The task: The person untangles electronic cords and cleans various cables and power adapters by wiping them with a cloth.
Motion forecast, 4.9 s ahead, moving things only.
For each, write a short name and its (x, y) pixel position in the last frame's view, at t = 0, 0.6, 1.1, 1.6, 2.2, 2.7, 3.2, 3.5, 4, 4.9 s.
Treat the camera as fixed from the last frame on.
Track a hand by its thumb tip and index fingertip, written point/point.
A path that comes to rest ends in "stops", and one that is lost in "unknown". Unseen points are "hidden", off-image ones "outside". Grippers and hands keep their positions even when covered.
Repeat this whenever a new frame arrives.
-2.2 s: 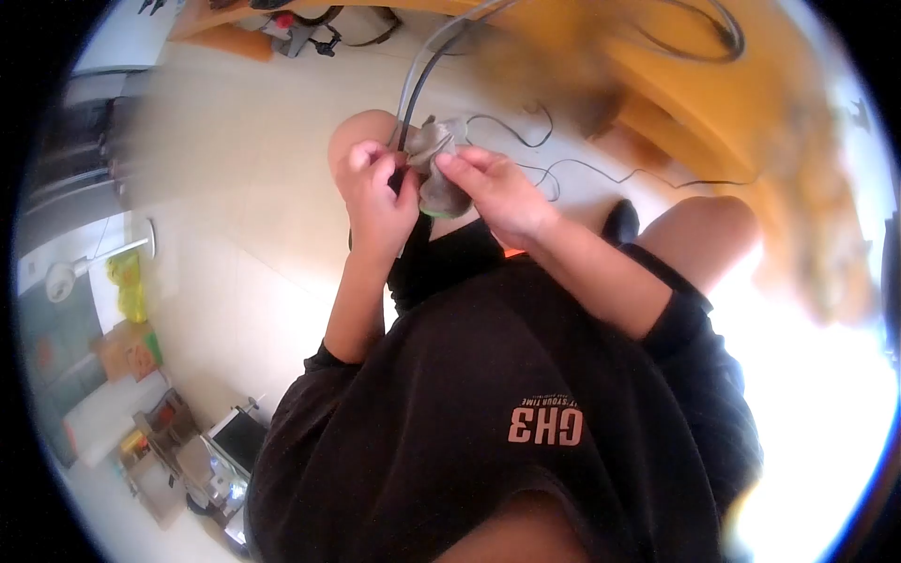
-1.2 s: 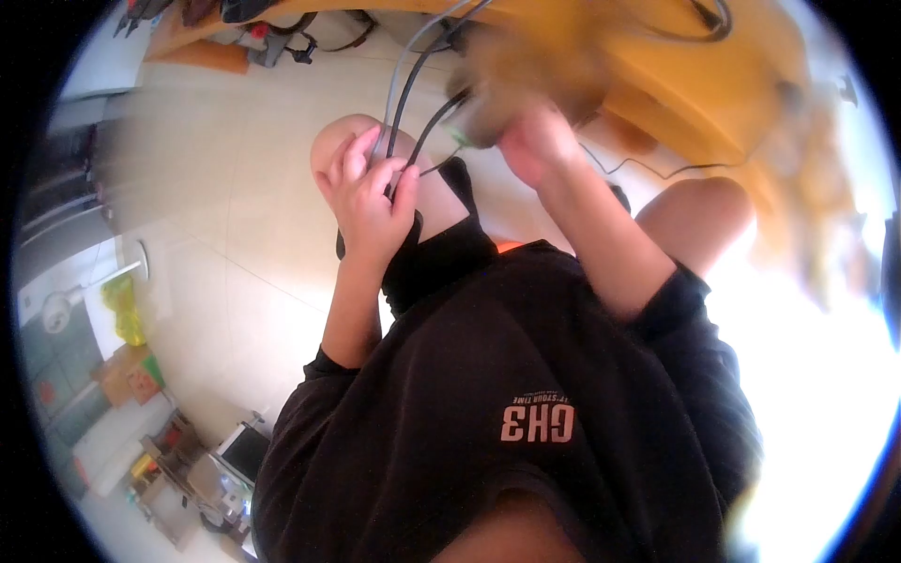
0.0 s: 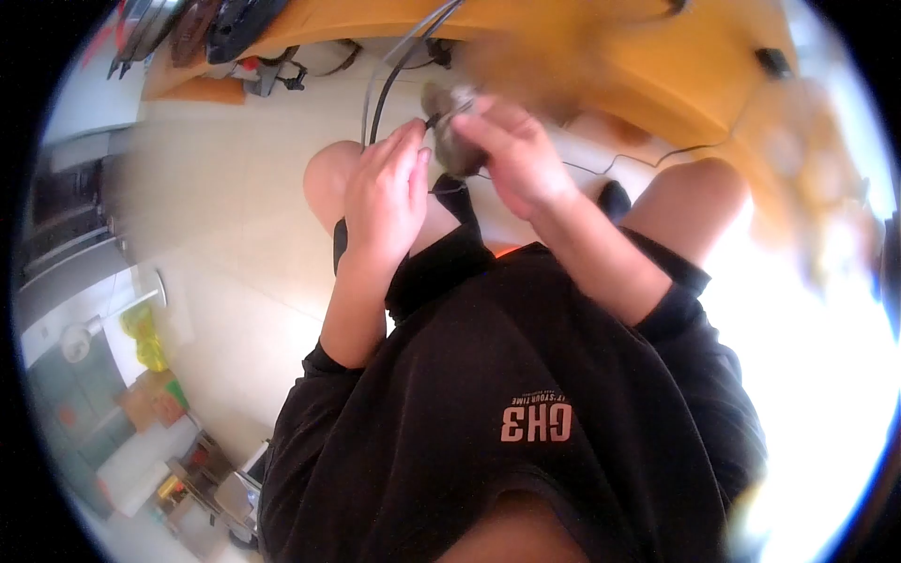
grey-green cleaning cloth: (453, 134) (506, 121) (488, 137) (550, 131) (542, 139) (538, 143) (519, 162) (546, 140) (538, 146) (516, 177)
black AV cable with red, yellow and white plugs: (428, 127) (455, 155) (506, 105) (497, 178) (504, 140) (509, 174) (499, 186) (505, 192) (512, 172) (477, 270)
left hand: (422, 157)/(421, 130) (427, 180)/(424, 172) (478, 172)/(472, 166) (447, 224)/(435, 210) (497, 167)/(494, 144) (496, 199)/(493, 195) (500, 204)/(498, 175) (482, 224)/(486, 209) (511, 194)/(506, 174) (498, 195)/(501, 194)
right hand: (462, 118)/(462, 110) (523, 86)/(528, 86) (502, 132)/(501, 123) (563, 99)/(565, 98) (567, 126)/(561, 116) (548, 126)/(551, 122) (521, 152)/(517, 143) (558, 126)/(560, 119) (543, 145)/(543, 139) (519, 168)/(515, 162)

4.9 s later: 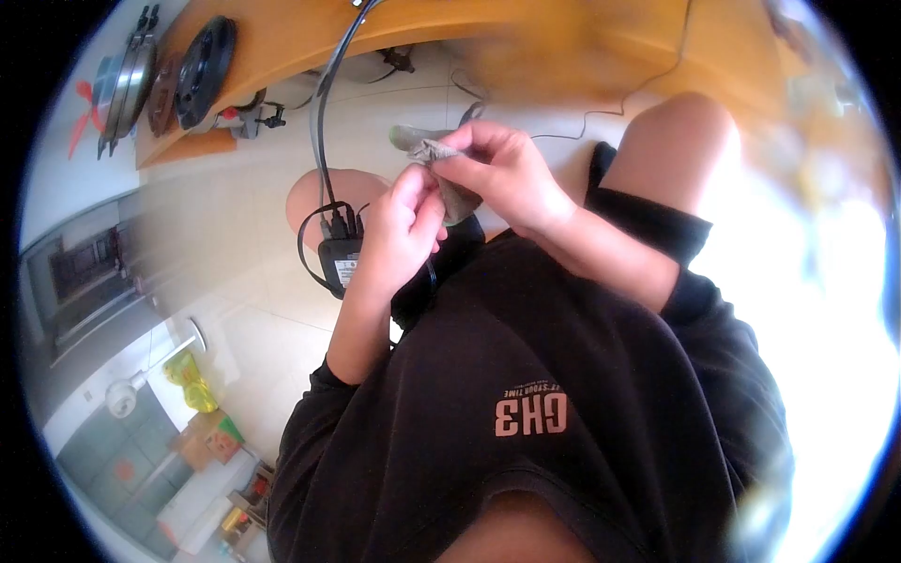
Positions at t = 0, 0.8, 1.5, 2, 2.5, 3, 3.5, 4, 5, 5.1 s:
grey-green cleaning cloth: (443, 169) (460, 166) (464, 159) (492, 129) (492, 132) (478, 135) (510, 134) (548, 151) (487, 188) (481, 153)
black AV cable with red, yellow and white plugs: (429, 267) (439, 191) (457, 210) (449, 194) (460, 180) (464, 251) (429, 148) (441, 131) (463, 259) (450, 273)
left hand: (438, 190)/(443, 187) (433, 202)/(437, 201) (437, 186)/(472, 190) (428, 219)/(448, 218) (449, 202)/(462, 202) (475, 172)/(475, 174) (419, 150)/(434, 147) (452, 136)/(446, 115) (462, 178)/(463, 176) (457, 192)/(454, 193)
right hand: (442, 159)/(440, 154) (458, 143)/(461, 139) (463, 152)/(464, 148) (493, 101)/(497, 96) (500, 97)/(504, 92) (483, 116)/(485, 111) (561, 85)/(528, 79) (587, 105)/(546, 95) (483, 132)/(471, 146) (506, 102)/(492, 113)

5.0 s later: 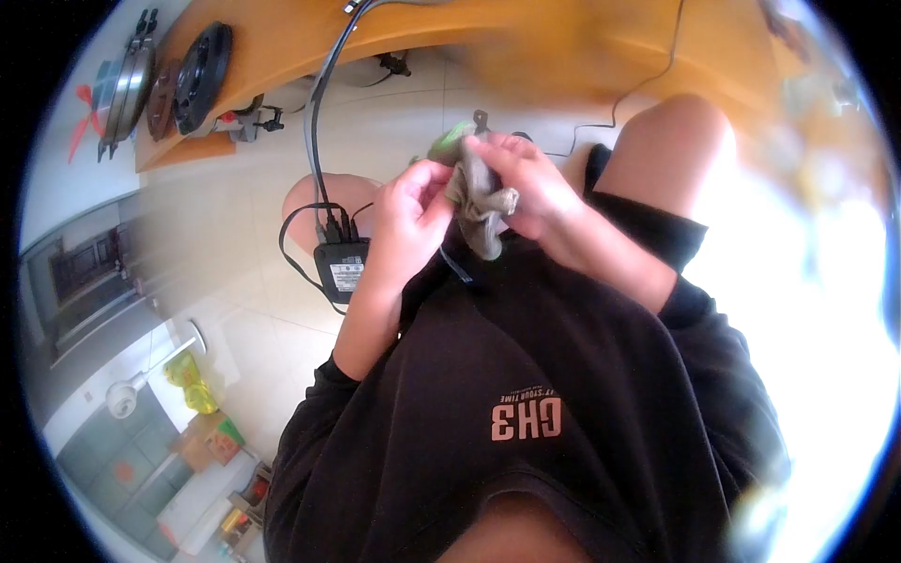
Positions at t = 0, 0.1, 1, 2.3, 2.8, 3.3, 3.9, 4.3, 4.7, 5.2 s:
grey-green cleaning cloth: (476, 194) (471, 159) (477, 170) (490, 184) (484, 192) (500, 190) (557, 162) (537, 173) (549, 186) (531, 155)
black AV cable with red, yellow and white plugs: (453, 265) (440, 278) (441, 191) (428, 192) (429, 194) (437, 188) (475, 197) (426, 170) (369, 157) (492, 238)
left hand: (452, 184)/(453, 182) (447, 198)/(444, 200) (427, 207)/(437, 203) (410, 218)/(427, 210) (406, 223)/(416, 230) (419, 228)/(422, 195) (404, 256)/(415, 251) (367, 234)/(384, 220) (303, 240)/(329, 238) (421, 293)/(429, 291)
right hand: (472, 139)/(460, 153) (495, 108)/(482, 119) (486, 111)/(476, 126) (486, 133)/(474, 136) (479, 140)/(482, 150) (491, 139)/(478, 141) (547, 97)/(529, 104) (530, 126)/(509, 127) (530, 124)/(516, 111) (507, 86)/(486, 99)

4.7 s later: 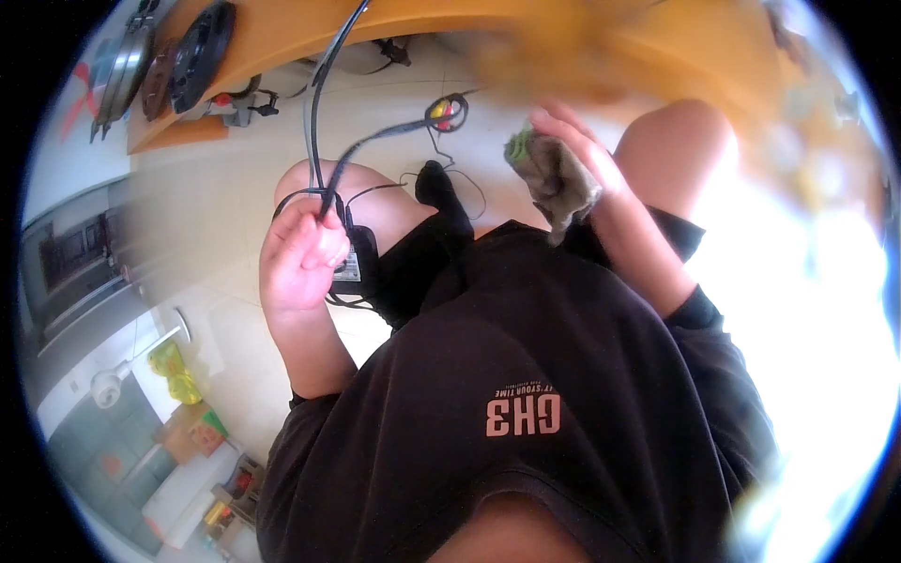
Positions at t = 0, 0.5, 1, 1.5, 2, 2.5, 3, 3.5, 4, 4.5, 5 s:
grey-green cleaning cloth: (553, 179) (538, 146) (545, 154) (541, 208) (503, 205) (497, 212) (491, 214) (538, 162) (527, 174) (484, 177) (485, 151)
black AV cable with red, yellow and white plugs: (373, 137) (496, 227) (284, 105) (378, 110) (467, 145) (477, 151) (438, 159) (436, 140) (444, 168) (452, 190) (464, 161)
left hand: (299, 220)/(326, 219) (421, 282)/(428, 279) (294, 205)/(310, 192) (360, 206)/(387, 197) (429, 156)/(419, 139) (425, 144)/(424, 140) (426, 145)/(420, 132) (401, 144)/(422, 147) (435, 143)/(447, 146) (455, 157)/(460, 147) (440, 185)/(448, 187)
right hand: (538, 115)/(523, 102) (518, 75)/(495, 87) (532, 100)/(533, 95) (504, 145)/(489, 135) (479, 138)/(460, 126) (474, 150)/(461, 124) (472, 159)/(458, 135) (520, 100)/(522, 90) (506, 135)/(482, 128) (485, 136)/(463, 147) (501, 88)/(487, 105)

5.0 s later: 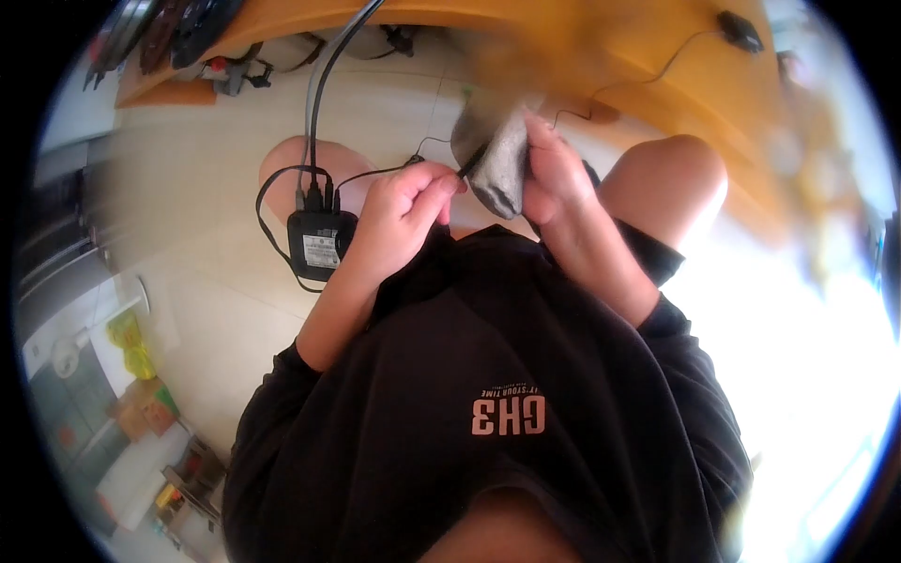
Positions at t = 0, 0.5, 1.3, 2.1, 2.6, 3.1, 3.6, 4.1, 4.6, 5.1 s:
grey-green cleaning cloth: (493, 155) (484, 162) (500, 151) (515, 144) (498, 151) (510, 140) (502, 137) (509, 159) (505, 174) (493, 161)
black AV cable with red, yellow and white plugs: (472, 162) (458, 172) (463, 208) (479, 204) (480, 243) (483, 221) (478, 217) (487, 237) (487, 243) (492, 225)
left hand: (445, 181)/(450, 184) (434, 197)/(436, 205) (444, 229)/(458, 232) (465, 221)/(473, 219) (476, 213)/(485, 196) (479, 249)/(487, 231) (477, 240)/(492, 227) (494, 101)/(499, 69) (491, 97)/(500, 88) (473, 78)/(482, 76)
right hand: (519, 96)/(503, 110) (503, 115)/(486, 126) (536, 106)/(516, 116) (551, 105)/(526, 110) (537, 113)/(507, 121) (539, 104)/(515, 108) (533, 100)/(517, 102) (520, 110)/(496, 109) (502, 129)/(481, 141) (484, 123)/(465, 132)

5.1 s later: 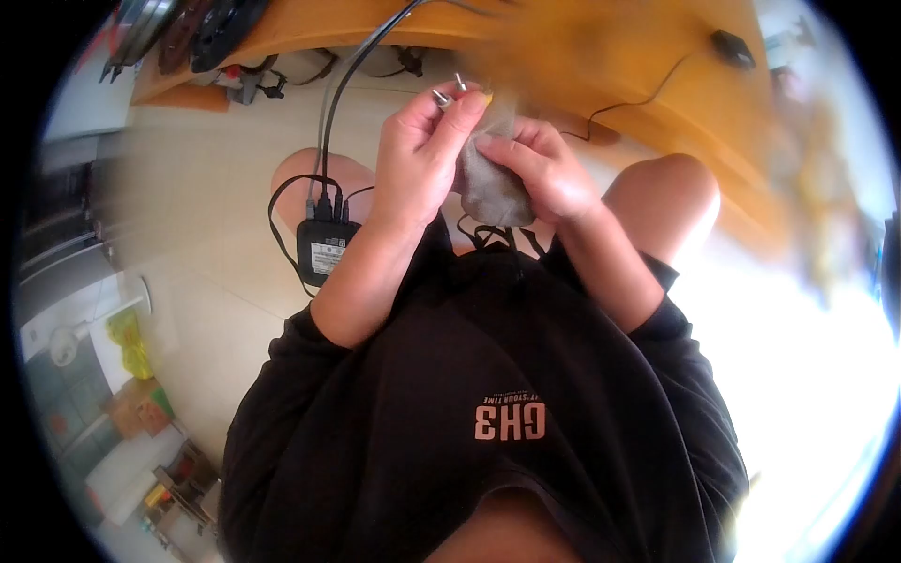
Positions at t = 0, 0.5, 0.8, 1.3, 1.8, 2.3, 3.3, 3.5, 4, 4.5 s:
grey-green cleaning cloth: (493, 176) (488, 176) (516, 194) (504, 159) (516, 159) (479, 180) (576, 217) (634, 219) (648, 210) (594, 213)
black AV cable with red, yellow and white plugs: (490, 235) (487, 240) (465, 160) (499, 228) (491, 227) (477, 211) (441, 105) (381, 95) outside hidden
left hand: (476, 99)/(484, 97) (466, 106)/(475, 102) (411, 79)/(432, 70) (493, 148)/(504, 148) (484, 138)/(495, 140) (410, 47)/(421, 33) unknown
right hand: (485, 141)/(468, 149) (482, 147)/(469, 160) (527, 162)/(510, 170) (499, 107)/(488, 93) (549, 91)/(516, 85) (469, 133)/(467, 132) (583, 201)/(574, 187) (682, 213)/(660, 176) (700, 197)/(668, 150) (633, 183)/(594, 147)

